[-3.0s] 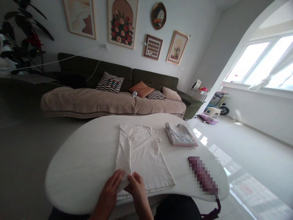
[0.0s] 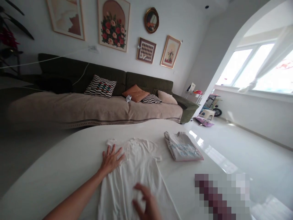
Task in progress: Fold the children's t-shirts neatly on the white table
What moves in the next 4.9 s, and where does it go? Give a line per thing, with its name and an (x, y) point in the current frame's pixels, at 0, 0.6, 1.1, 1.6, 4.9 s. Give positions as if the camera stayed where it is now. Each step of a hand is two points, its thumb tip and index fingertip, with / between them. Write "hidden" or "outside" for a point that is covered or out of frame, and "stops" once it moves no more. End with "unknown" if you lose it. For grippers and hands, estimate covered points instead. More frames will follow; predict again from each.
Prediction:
white t-shirt with pink print: (135, 182) (135, 181) (136, 181) (127, 179) (125, 207)
left hand: (123, 155)/(122, 147) (123, 157)/(124, 149) (119, 154)/(123, 148) (118, 153)/(122, 148) outside
right hand: (146, 174)/(148, 168) (157, 150)/(159, 151) (157, 150)/(158, 152) (143, 147)/(142, 144) (159, 203)/(153, 201)

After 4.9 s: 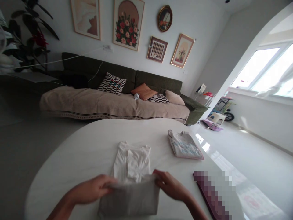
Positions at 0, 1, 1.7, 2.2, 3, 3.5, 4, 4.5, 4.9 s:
white t-shirt with pink print: (131, 182) (132, 167) (131, 166) (132, 166) (132, 171) (139, 153) (134, 169) stops
left hand: (109, 194)/(113, 188) (132, 159)/(132, 149) (111, 196)/(118, 182) (113, 195)/(120, 181) unknown
right hand: (158, 183)/(153, 182) (138, 158)/(141, 149) (123, 140)/(123, 140) (124, 158)/(126, 148) (148, 150)/(149, 150) (158, 176)/(152, 171) (138, 185)/(143, 172) unknown

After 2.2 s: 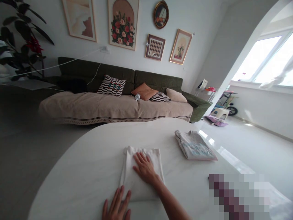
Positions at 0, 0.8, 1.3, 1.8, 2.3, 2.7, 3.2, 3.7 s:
white t-shirt with pink print: (142, 175) (142, 180) (151, 161) (146, 179) (146, 176) (146, 176) (146, 176) (150, 205)
right hand: (133, 166)/(133, 154) (158, 155)/(159, 154) (175, 187)/(168, 182) (151, 197)/(155, 180) unknown

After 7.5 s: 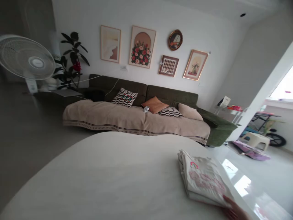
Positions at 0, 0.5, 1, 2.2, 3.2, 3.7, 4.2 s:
stack of folded white and pink t-shirts: hidden hidden (100, 170) (65, 177) stops
white t-shirt with blue print: hidden hidden (102, 153) (74, 164) outside outside outside

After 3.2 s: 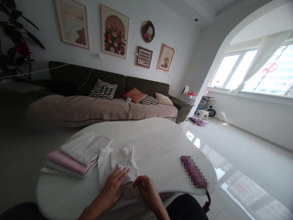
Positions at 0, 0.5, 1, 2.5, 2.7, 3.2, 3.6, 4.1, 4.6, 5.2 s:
white t-shirt with blue print: (118, 168) (124, 183) (138, 170) (144, 166) (143, 163) (146, 156) (145, 158) (143, 158) (142, 158) (146, 155)
left hand: (120, 193)/(129, 177) (108, 194)/(110, 197) unknown
right hand: (141, 186)/(135, 188) (165, 207)/(156, 197) (190, 131)/(190, 130) (152, 174)/(153, 164) (155, 169)/(155, 161) (157, 151)/(159, 148) (166, 142)/(165, 141) (157, 139)/(155, 136) (152, 141)/(155, 137) (153, 139)/(155, 135)

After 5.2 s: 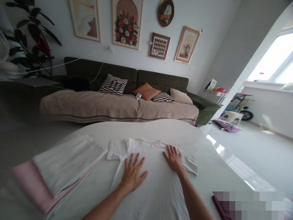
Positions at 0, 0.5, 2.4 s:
white t-shirt with blue print: (152, 180) (152, 185) (154, 193)
left hand: (146, 173)/(144, 159) (147, 170)/(144, 156) outside
right hand: (164, 153)/(168, 146) (153, 163)/(157, 153) (113, 159)/(112, 155)

